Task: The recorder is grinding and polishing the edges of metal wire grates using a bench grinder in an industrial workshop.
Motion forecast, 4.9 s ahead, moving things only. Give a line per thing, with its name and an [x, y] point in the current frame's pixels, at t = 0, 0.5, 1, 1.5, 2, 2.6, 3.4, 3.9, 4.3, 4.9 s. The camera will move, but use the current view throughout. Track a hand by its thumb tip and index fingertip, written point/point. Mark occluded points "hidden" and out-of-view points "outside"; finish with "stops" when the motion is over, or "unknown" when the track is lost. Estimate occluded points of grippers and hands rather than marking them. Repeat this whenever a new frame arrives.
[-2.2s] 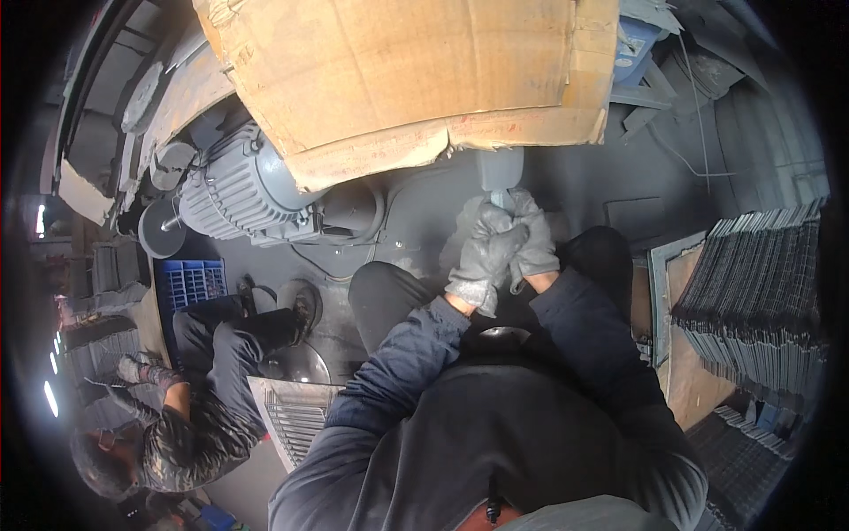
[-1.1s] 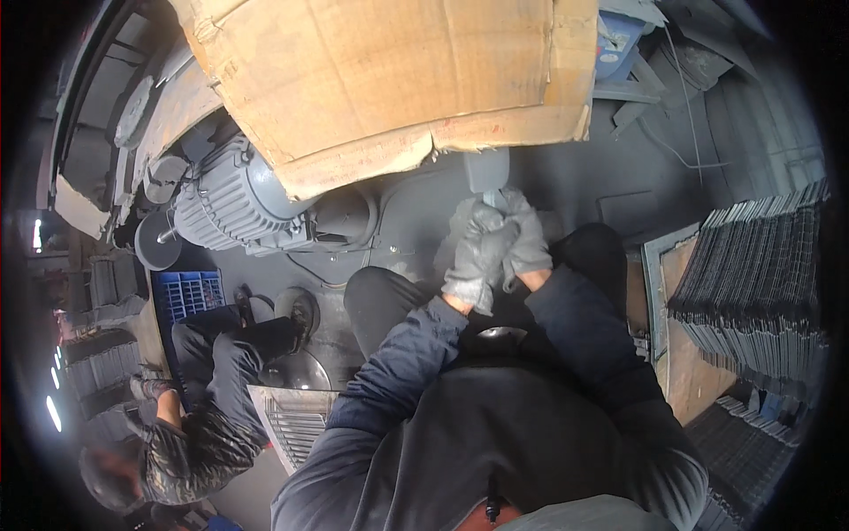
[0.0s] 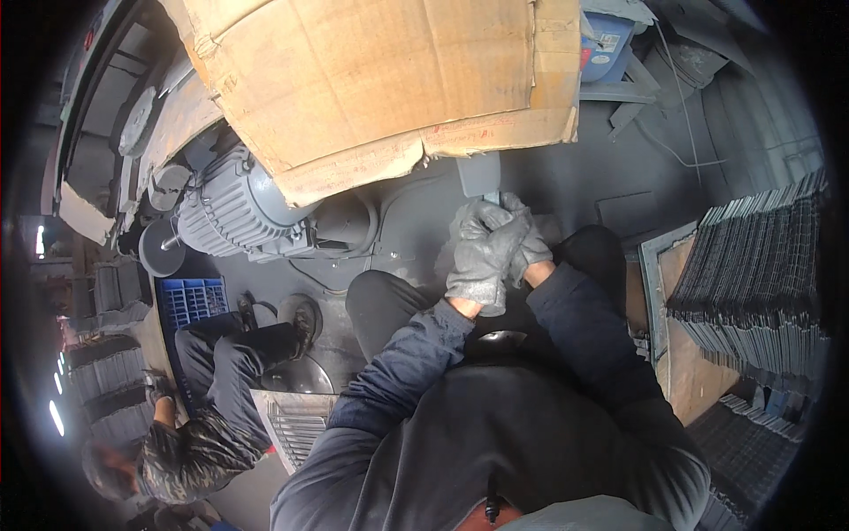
small pale dressing stone: [492, 199] [492, 200] [491, 231] [482, 217] [479, 207] [479, 205] [473, 204] [469, 204] [456, 202] [473, 203]
left hand: [518, 222]/[509, 223] [515, 227]/[507, 219] [496, 250]/[484, 216] [493, 224]/[483, 213] [488, 222]/[482, 208] [486, 224]/[484, 206] [474, 224]/[468, 205] [467, 225]/[460, 208] [463, 227]/[462, 203] [469, 228]/[466, 213]
right hand: [487, 208]/[483, 203] [494, 216]/[488, 203] [495, 242]/[491, 245] [485, 210]/[479, 215] [473, 205]/[471, 209] [471, 209]/[468, 208] [460, 210]/[456, 207] [453, 216]/[452, 207] [449, 208]/[446, 203] [457, 206]/[454, 206]

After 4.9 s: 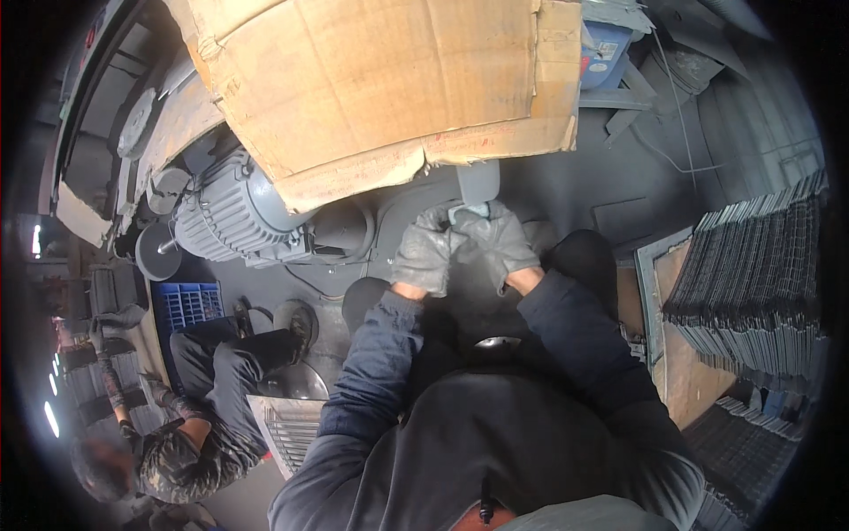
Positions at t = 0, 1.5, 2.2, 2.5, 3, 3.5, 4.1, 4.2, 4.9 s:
metal wire grate: [300, 439] hidden [320, 447] [320, 432] [313, 442] [360, 450] [468, 279] [474, 260] [528, 234]
left hand: [467, 234]/[464, 220] [207, 80]/[181, 83] [279, 475]/[259, 476] [300, 474]/[285, 477] [277, 467]/[272, 466] [312, 462]/[301, 454] [421, 321]/[398, 298] [429, 289]/[386, 257] [482, 240]/[479, 235]
right hand: [455, 213]/[452, 213] [475, 288]/[477, 240] [490, 305]/[481, 265] [490, 315]/[480, 276] [484, 318]/[479, 276] [443, 313]/[426, 292] [517, 262]/[519, 262] [529, 251]/[532, 253] [569, 222]/[570, 215]

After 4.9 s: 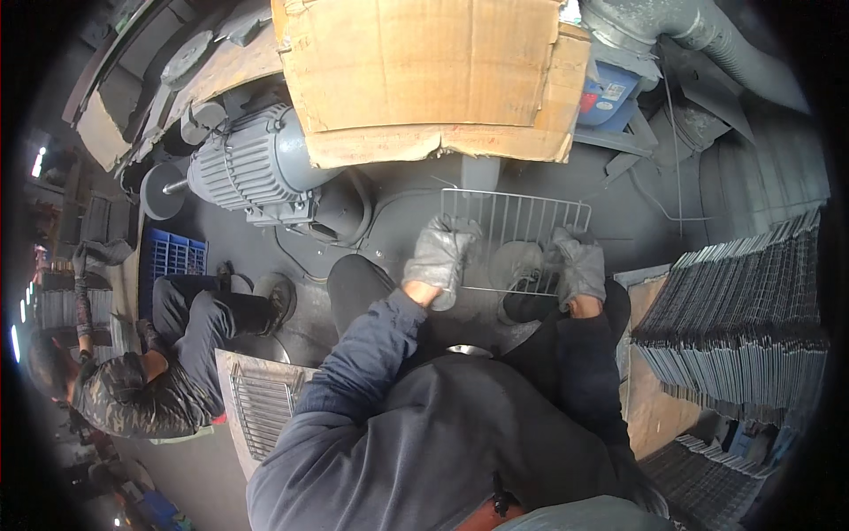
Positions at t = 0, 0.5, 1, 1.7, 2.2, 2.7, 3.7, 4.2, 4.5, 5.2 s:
metal wire grate: [515, 243] [510, 253] [479, 248] [518, 252] [472, 252] [430, 245] [361, 299] [511, 258] [457, 286] [510, 248]
left hand: [472, 237]/[470, 233] [469, 240]/[467, 240] [443, 235]/[440, 242] [476, 237]/[474, 237] [429, 266]/[437, 265] [386, 251]/[398, 246] [333, 326]/[330, 310] [442, 290]/[409, 246] [410, 277]/[415, 275] [470, 234]/[463, 230]
right hand: [553, 234]/[555, 230] [546, 239]/[544, 238] [523, 236]/[521, 237] [556, 244]/[552, 240] [532, 245]/[525, 241] [489, 246]/[489, 227] [425, 278]/[456, 230] [562, 287]/[553, 262] [520, 278]/[543, 246] [549, 238]/[548, 241]

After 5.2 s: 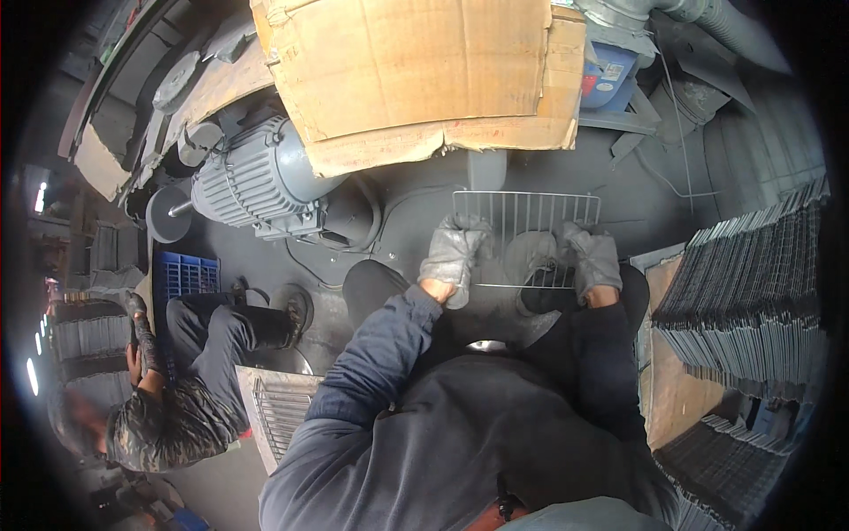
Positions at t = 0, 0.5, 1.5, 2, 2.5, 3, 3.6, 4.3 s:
metal wire grate: [524, 240] [523, 244] [456, 250] [525, 252] [545, 252] [385, 270] [484, 282] [465, 251]
left hand: [482, 230]/[474, 226] [476, 231]/[470, 224] [420, 247]/[420, 253] [472, 254]/[480, 254] [490, 251]/[500, 240] [333, 298]/[346, 299] [427, 307]/[419, 293] [425, 282]/[424, 284]
right hand: [562, 227]/[562, 230] [554, 230]/[555, 222] [495, 223]/[493, 224] [560, 252]/[555, 236] [589, 253]/[586, 228] [440, 243]/[432, 232] [544, 314]/[544, 291] [524, 246]/[523, 238]

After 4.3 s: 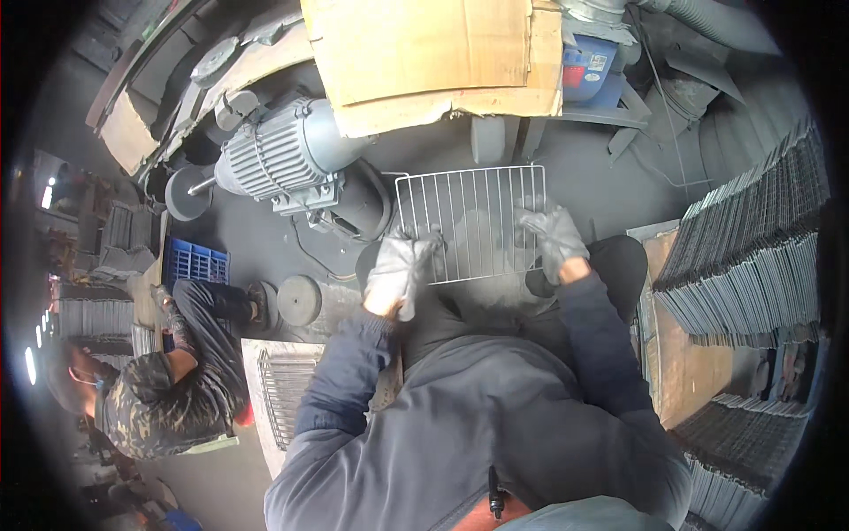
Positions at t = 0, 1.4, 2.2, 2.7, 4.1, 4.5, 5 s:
metal wire grate: [471, 224] hidden [817, 203] hidden hidden hidden hidden
metal wire grate: [291, 396] [291, 396] [291, 396] [291, 396] [454, 237] [524, 217] [465, 228]
left hand: [434, 244]/[433, 248] [525, 272]/[524, 251] [526, 280]/[523, 262] [338, 324]/[334, 305] [406, 222]/[397, 189] [490, 205]/[482, 207] [429, 204]/[427, 210]

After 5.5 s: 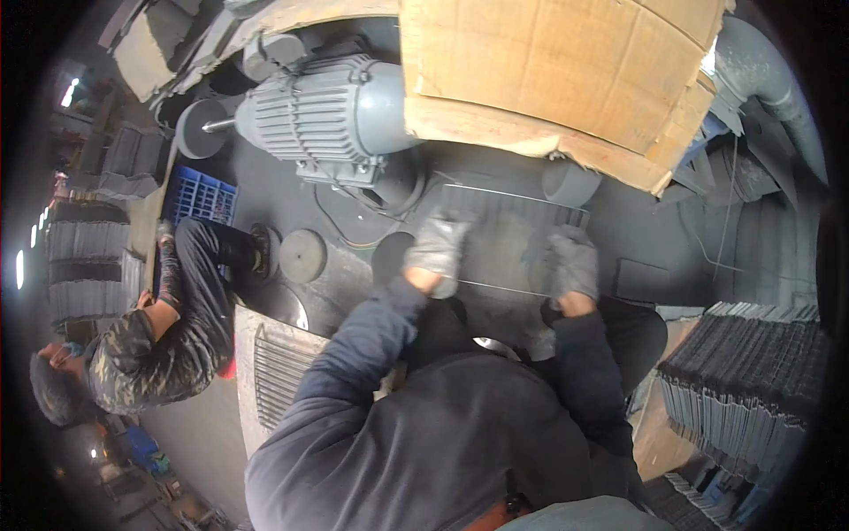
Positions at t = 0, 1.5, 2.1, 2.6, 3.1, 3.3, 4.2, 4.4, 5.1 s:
metal wire grate: [508, 240] [578, 267] [534, 249] [470, 229] [502, 280] [534, 299] [573, 244] [552, 248] [520, 244]
left hand: [480, 221]/[475, 225] [523, 258]/[529, 259] [481, 250]/[497, 240] [425, 231]/[434, 230] [443, 291]/[438, 277] [465, 297]/[461, 281] [507, 268]/[513, 243] [498, 264]/[493, 249] [484, 231]/[481, 239]
right hand: [559, 236]/[557, 232] [619, 279]/[622, 260] [581, 263]/[582, 247] [528, 244]/[532, 215] [562, 304]/[574, 265] [597, 323]/[630, 283] [578, 291]/[588, 266] [603, 291]/[622, 273] [563, 235]/[564, 238]

